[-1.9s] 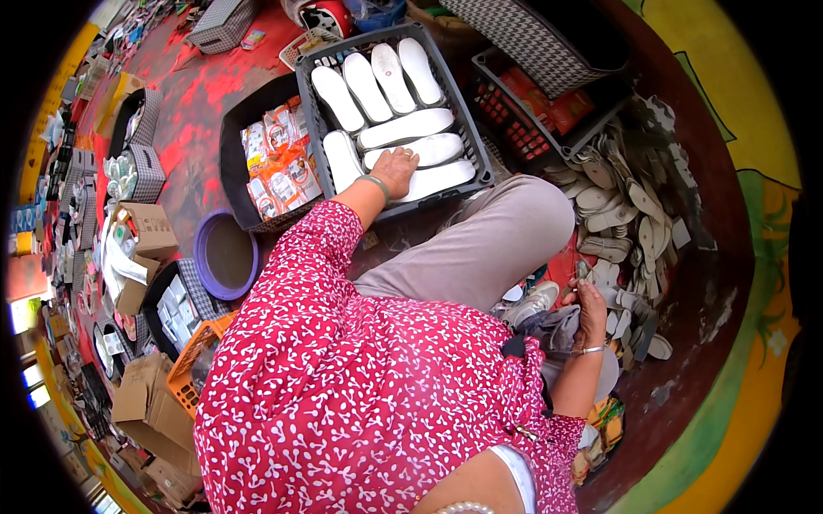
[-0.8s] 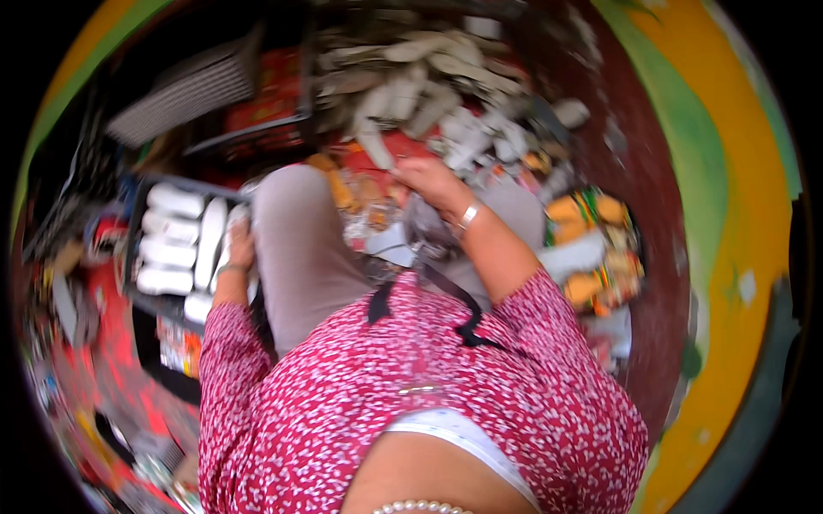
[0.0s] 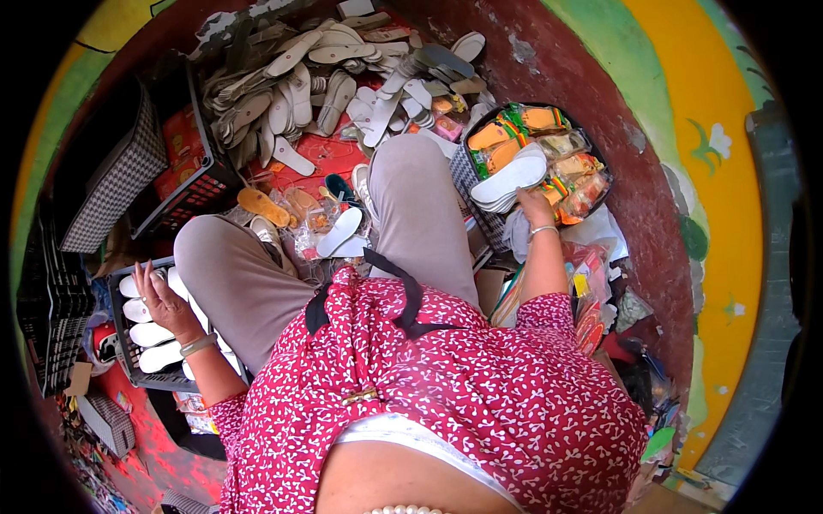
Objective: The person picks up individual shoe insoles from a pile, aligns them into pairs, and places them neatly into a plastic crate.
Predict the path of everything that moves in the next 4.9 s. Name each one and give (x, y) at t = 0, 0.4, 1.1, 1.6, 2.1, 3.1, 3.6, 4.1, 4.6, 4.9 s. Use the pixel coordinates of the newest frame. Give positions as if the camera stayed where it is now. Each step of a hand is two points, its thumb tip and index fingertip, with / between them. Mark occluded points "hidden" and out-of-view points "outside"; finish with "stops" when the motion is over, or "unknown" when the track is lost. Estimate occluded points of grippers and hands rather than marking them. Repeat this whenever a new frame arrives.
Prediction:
gray cloth: (517, 233) (509, 214) (509, 206) (516, 206) (566, 203) (539, 219) (537, 218) (559, 217) (577, 205) (580, 205)
stack of white insoles: (509, 180) (506, 178) (507, 174) (513, 171) (569, 161) (525, 195) (524, 196) (545, 186) (572, 165) (569, 170)
left hand: (155, 280)/(151, 264) (282, 251)/(287, 236) (292, 252)/(295, 241) (295, 250)/(296, 239) (299, 252)/(300, 242) stops
right hand: (515, 188)/(518, 194) (511, 175)/(522, 189) (511, 175)/(529, 180) (523, 173)/(525, 174) (586, 159)/(583, 155) (538, 184)/(538, 182) (537, 184)/(539, 187) (563, 178)/(564, 175) (590, 163)/(590, 163) (587, 170)/(587, 170)

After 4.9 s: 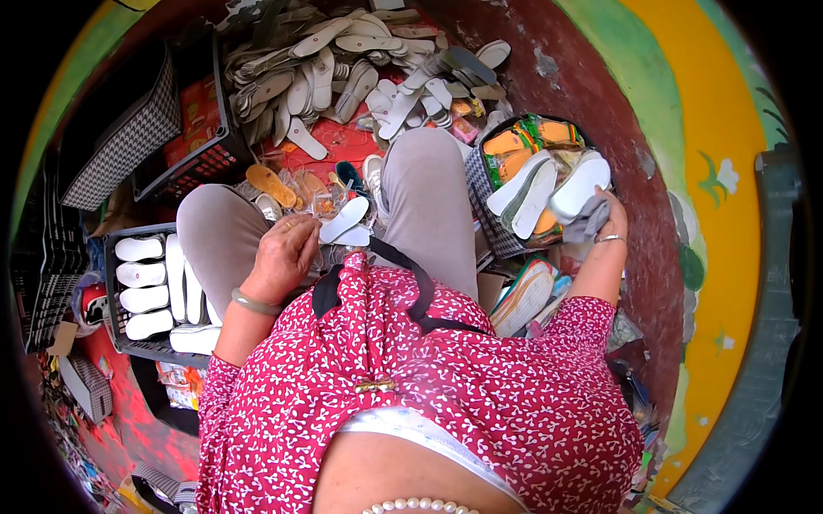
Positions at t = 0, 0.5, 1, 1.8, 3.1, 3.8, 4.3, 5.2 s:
gray cloth: (586, 221) (498, 189) (359, 179) (345, 194) (375, 148) (361, 181) (355, 189) (381, 170)
stack of white insoles: (580, 186) (458, 139) (291, 178) (295, 181) (288, 181) (269, 178) (267, 176) (314, 214)
left hand: (314, 232)/(316, 223) (306, 169)/(322, 152) (267, 159)/(285, 139) (271, 159)/(293, 142) (236, 143)/(295, 121) (225, 149)/(274, 129) (212, 159)/(269, 131) (325, 194)/(345, 199)
right hand: (598, 187)/(597, 188) (489, 125)/(478, 115) (313, 131)/(318, 117) (310, 134)/(319, 128) (319, 95)/(314, 97) (314, 126)/(318, 134) (296, 138)/(293, 129) (326, 141)/(321, 145)

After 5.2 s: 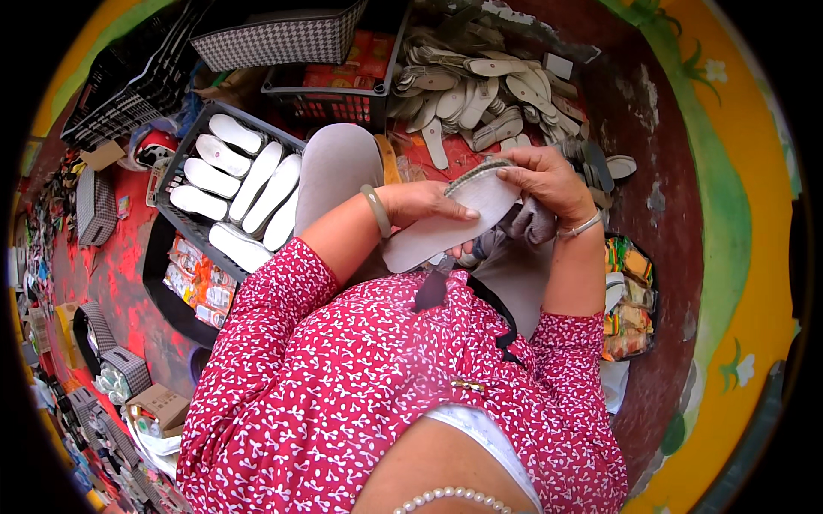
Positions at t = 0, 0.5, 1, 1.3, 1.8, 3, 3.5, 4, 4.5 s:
gray cloth: (527, 221) (515, 223) (482, 254) (475, 251) (477, 245) (542, 226) (506, 222) (495, 115) (439, 111)
stack of white insoles: (453, 218) (460, 142) (420, 140) (411, 127) (389, 124) (452, 191) (462, 185) (458, 188) (436, 184)
left hand: (474, 209)/(479, 223) (381, 110)/(404, 76) (392, 120)/(409, 87) (428, 125)/(440, 95) (402, 110)/(414, 98) (374, 103)/(404, 90) (468, 155)/(471, 112) (459, 145)/(467, 135) (433, 122)/(445, 111)
right hand: (502, 170)/(493, 169) (539, 165)/(527, 161) (497, 183)/(482, 176) (484, 174)/(470, 174) (473, 167)/(466, 158) (545, 160)/(534, 163) (512, 144)/(492, 142) (531, 85)/(515, 83) (460, 146)/(457, 126)

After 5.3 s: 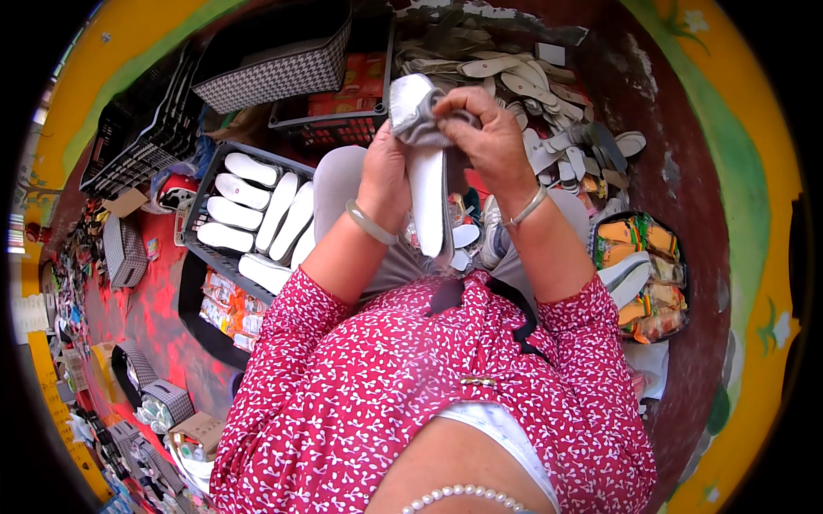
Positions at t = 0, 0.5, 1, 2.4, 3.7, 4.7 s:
gray cloth: (419, 122) (438, 219) (539, 122) (480, 220) (544, 190) (476, 176)
stack of white insoles: (424, 173) (399, 149) (458, 181) (445, 188) (470, 181) (247, 207)
left hand: (414, 119)/(426, 106) (368, 106)/(374, 98) (466, 161)/(472, 148) (446, 142)/(445, 111) (416, 201)/(424, 184) (244, 231)/(246, 224)
right hand: (443, 125)/(439, 114) (470, 235)/(460, 234) (560, 126)/(565, 110) (474, 158)/(468, 157) (551, 135)/(542, 134) (485, 103)/(471, 104)

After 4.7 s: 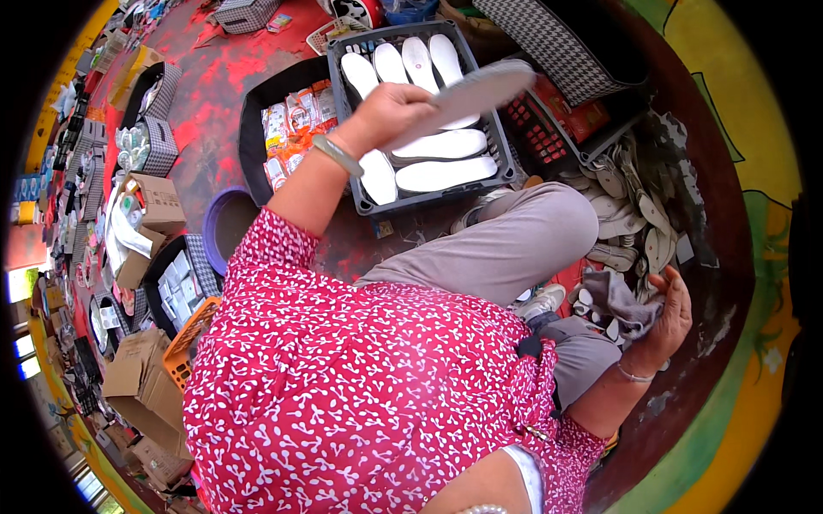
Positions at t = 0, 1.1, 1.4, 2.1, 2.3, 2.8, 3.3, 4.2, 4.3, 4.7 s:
gray cloth: (621, 303) (638, 288) (699, 324) (616, 318) (606, 310) (594, 314) (630, 329) (528, 451) (527, 442) (533, 438)
stack of white insoles: (457, 103) (624, 195) (639, 256) (479, 156) (464, 165) (471, 169) (475, 175) (519, 201) stops
left hand: (432, 116)/(436, 111) (620, 215)/(634, 201) (592, 196)/(589, 210) (422, 153)/(426, 151) (426, 167)/(425, 165) (423, 163)/(418, 162) (442, 176)/(432, 169) (443, 135)/(433, 134) (476, 120)/(464, 123) (666, 405)/(660, 408)
right hand: (677, 282)/(668, 268) (654, 255)/(667, 237) (660, 277)/(669, 253) (639, 293)/(649, 277) (628, 291)/(636, 275) (615, 292)/(621, 278) (656, 328)/(662, 317) (553, 440)/(550, 447) (554, 433)/(551, 443) (557, 429)/(555, 440)

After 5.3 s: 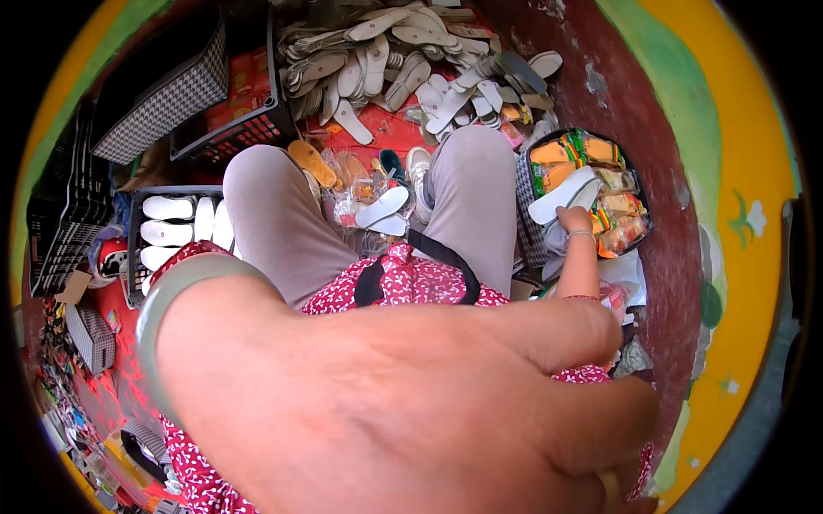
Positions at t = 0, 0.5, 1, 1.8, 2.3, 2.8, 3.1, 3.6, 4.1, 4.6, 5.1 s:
gray cloth: (556, 236) (592, 248) (586, 243) (554, 221) (507, 177) (395, 208) (447, 156) (429, 152) (437, 136) (455, 133) (443, 134)
stack of white insoles with green edging: (581, 199) (616, 186) (407, 51) (386, 112) (349, 126) (355, 103) (350, 118) (376, 145) (380, 157) (389, 155) (386, 161)
left hand: (508, 419)/(538, 397) (426, 199)/(488, 152) (330, 58)/(344, 52) (374, 106)/(384, 68) (295, 112)/(374, 98) (325, 102)/(377, 90) (315, 106)/(377, 97) (346, 115)/(396, 115) (354, 121)/(408, 127) (360, 125)/(411, 137) (371, 129)/(410, 136)
right hand: (559, 209)/(569, 217) (605, 208)/(607, 214) (455, 117)/(466, 94) (535, 104)/(508, 69) (484, 95)/(475, 96) (358, 152)/(372, 131) (410, 104)/(414, 98) (406, 108)/(408, 121) (419, 86)/(420, 73) (437, 87)/(434, 81) (424, 91)/(423, 77)

